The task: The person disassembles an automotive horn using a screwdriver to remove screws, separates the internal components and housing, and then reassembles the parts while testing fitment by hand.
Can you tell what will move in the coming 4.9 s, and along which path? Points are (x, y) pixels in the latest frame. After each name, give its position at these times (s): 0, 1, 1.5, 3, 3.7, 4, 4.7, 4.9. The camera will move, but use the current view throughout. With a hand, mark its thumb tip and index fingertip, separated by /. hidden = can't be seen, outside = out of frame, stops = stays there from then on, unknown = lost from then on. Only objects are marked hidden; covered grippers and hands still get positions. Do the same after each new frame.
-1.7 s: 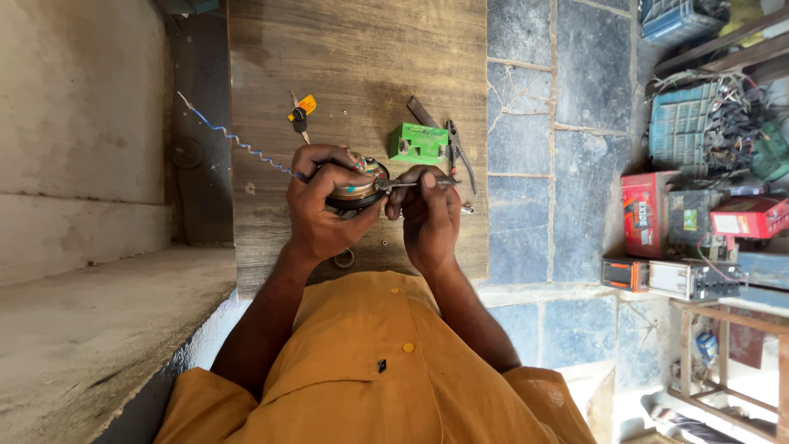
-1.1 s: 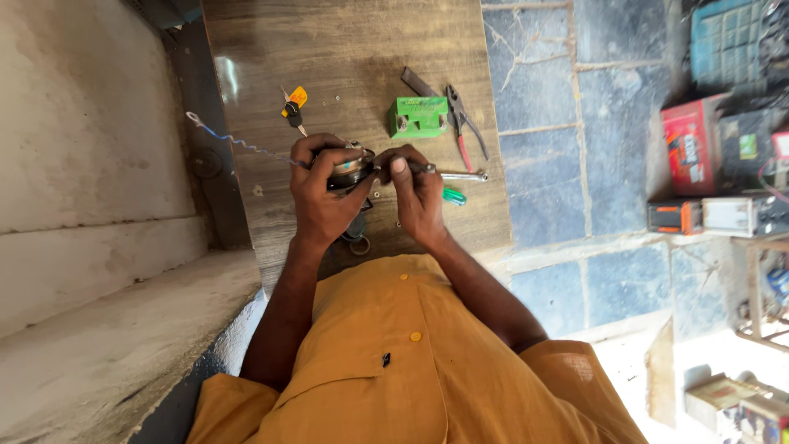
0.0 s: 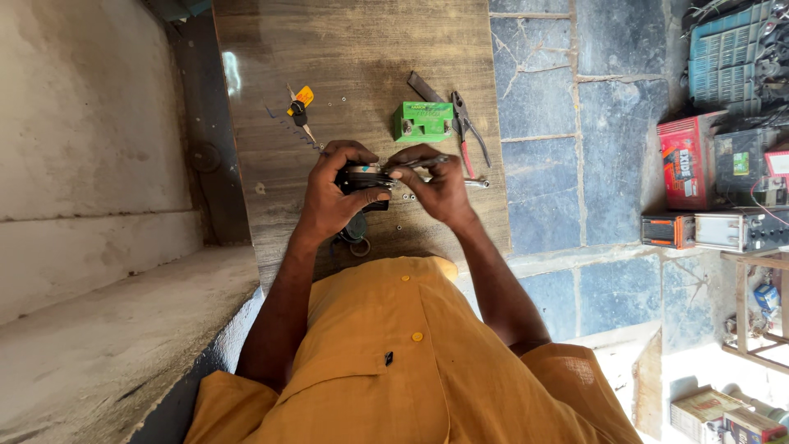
black automotive horn with blue wire: (364, 184) (374, 179) (383, 178) (329, 170) (327, 164) (329, 158) (321, 155) (322, 158)
small open-ended steel wrench: (417, 163) (401, 168) (393, 146) (315, 134) (322, 124) (330, 121) stops
green-handled screwdriver: (454, 198) (454, 198) hidden (366, 189) (368, 185) stops
left hand: (390, 197)/(372, 161) (390, 188)/(366, 128) (394, 185)/(387, 148) (340, 163)/(314, 155) (343, 158)/(316, 144) (346, 150)/(320, 142) (338, 149)/(314, 140) (337, 153)/(314, 139)
right hand: (389, 174)/(391, 164) (389, 190)/(387, 151) (385, 178)/(394, 132) (385, 210)/(377, 192) (397, 209)/(378, 190) (388, 213)/(381, 193) (385, 211)/(386, 192) (398, 211)/(379, 187)

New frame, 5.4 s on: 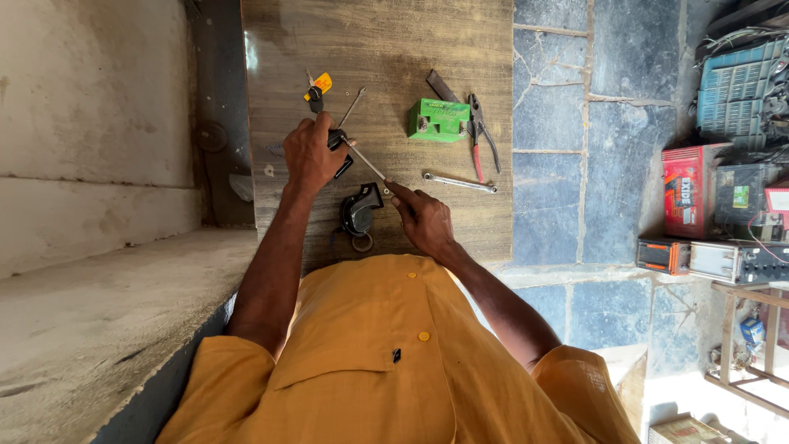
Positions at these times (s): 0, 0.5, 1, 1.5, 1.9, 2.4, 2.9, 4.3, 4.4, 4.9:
black automotive horn with blue wire: (337, 148) (336, 147) (342, 140) (374, 167) (380, 171) (384, 157) (423, 161) (285, 122) (288, 119) (306, 130)
small open-ended steel wrench: (350, 110) (349, 109) (318, 95) (354, 126) (383, 151) (458, 137) (453, 135) hidden hidden hidden
green-handled screwdriver: (383, 179) (382, 179) (409, 176) (413, 177) (415, 179) stops
left hand: (349, 142)/(331, 130) (352, 142)/(330, 131) (354, 131)/(328, 122) (389, 172)/(375, 155) (388, 176)/(383, 156) (380, 147)/(369, 129) (427, 170)/(410, 135) (282, 125)/(269, 106) (284, 125)/(271, 106) (314, 140)/(296, 111)
right hand: (395, 201)/(390, 181) (396, 198)/(388, 184) (417, 187)/(420, 181) (389, 153)/(392, 146) (390, 158)/(396, 159) (462, 134)/(453, 127) (463, 144)/(449, 133) (381, 160)/(385, 158) (369, 153)/(367, 148) (364, 156)/(362, 145)

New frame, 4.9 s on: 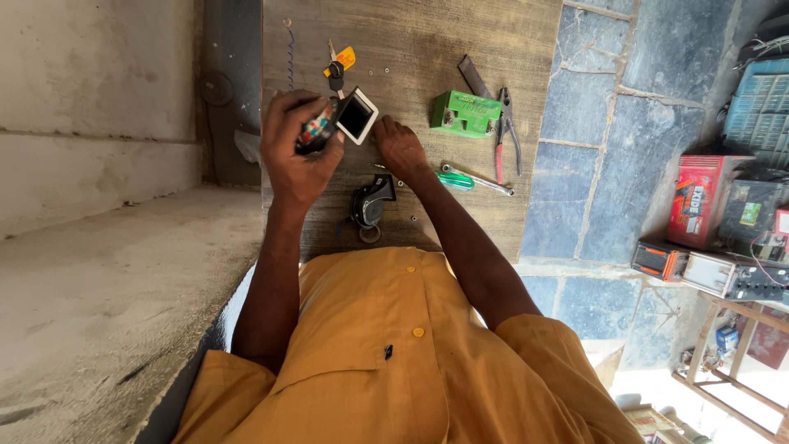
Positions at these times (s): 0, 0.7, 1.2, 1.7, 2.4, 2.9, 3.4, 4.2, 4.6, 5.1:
black automotive horn with blue wire: (333, 123) (347, 127) (344, 130) (301, 126) (321, 129) (373, 147) (376, 151) (373, 155) stops
left hand: (340, 135)/(324, 102) (369, 141)/(365, 112) (369, 150)/(360, 125) (323, 138)/(305, 109) (340, 146)/(327, 110) (390, 162)/(396, 141) (393, 163)/(402, 153) (397, 167)/(398, 159) stops
right hand: (383, 139)/(382, 127) (373, 138)/(377, 127) (368, 134)/(380, 119) (404, 84)/(405, 74) (392, 131)/(396, 125) (395, 164)/(399, 151) (399, 167)/(404, 158) (392, 173)/(403, 163) stops

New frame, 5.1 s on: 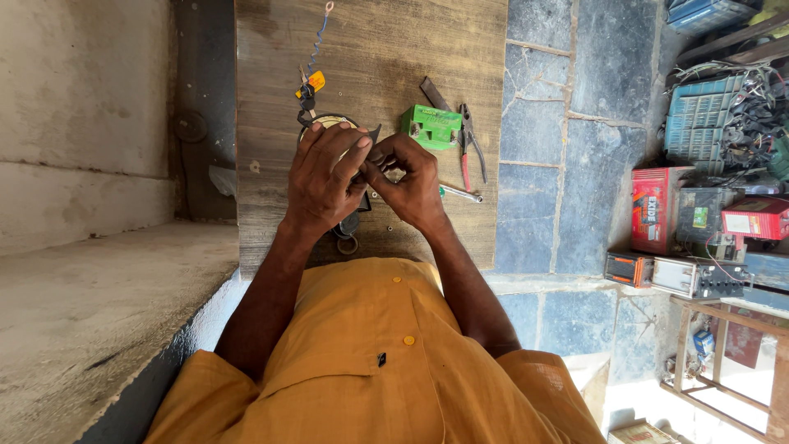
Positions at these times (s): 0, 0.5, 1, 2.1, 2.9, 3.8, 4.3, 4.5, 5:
black automotive horn with blue wire: (341, 144) (341, 142) (342, 141) (347, 148) (351, 147) (351, 150) (353, 151) (356, 156) (361, 166)
small open-ended steel wrench: (396, 200) (396, 200) (396, 200) (396, 200) (396, 200) (396, 200) (404, 200) (409, 194) (393, 174)
left hand: (367, 159)/(364, 140) (366, 158)/(360, 137) (366, 160)/(353, 133) (372, 166)/(352, 130) (370, 162)/(353, 125) (359, 161)/(351, 141) (357, 163)/(344, 130) (362, 169)/(352, 129) (366, 176)/(360, 148)
right hand: (364, 165)/(374, 155) (361, 169)/(369, 151) (363, 175)/(367, 155) (365, 168)/(374, 150) (366, 164)/(377, 152) (394, 146)/(392, 144) (397, 206)/(410, 198) (409, 192)/(410, 190) (394, 180)/(393, 167)

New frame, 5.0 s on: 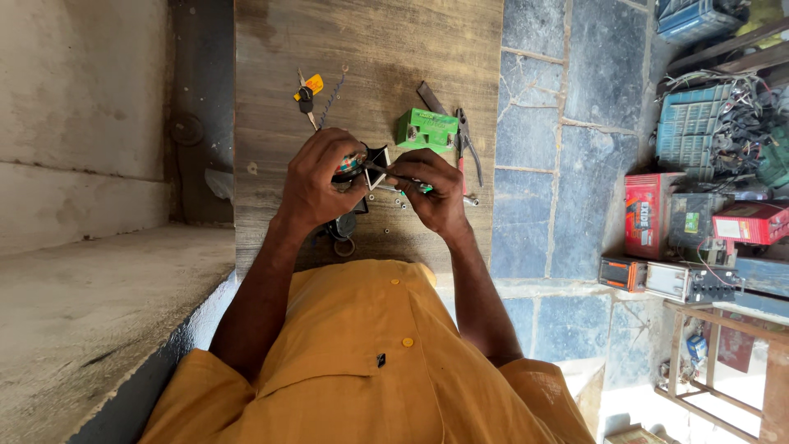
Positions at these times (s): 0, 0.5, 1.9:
black automotive horn with blue wire: (357, 166) (354, 166) (317, 159)
small open-ended steel wrench: (390, 174) (385, 185) (310, 128)
left hand: (363, 176)/(357, 149) (363, 176)/(358, 156) (328, 161)/(310, 142)
right hand: (391, 180)/(390, 168) (383, 181)/(371, 167) (397, 203)/(402, 191)

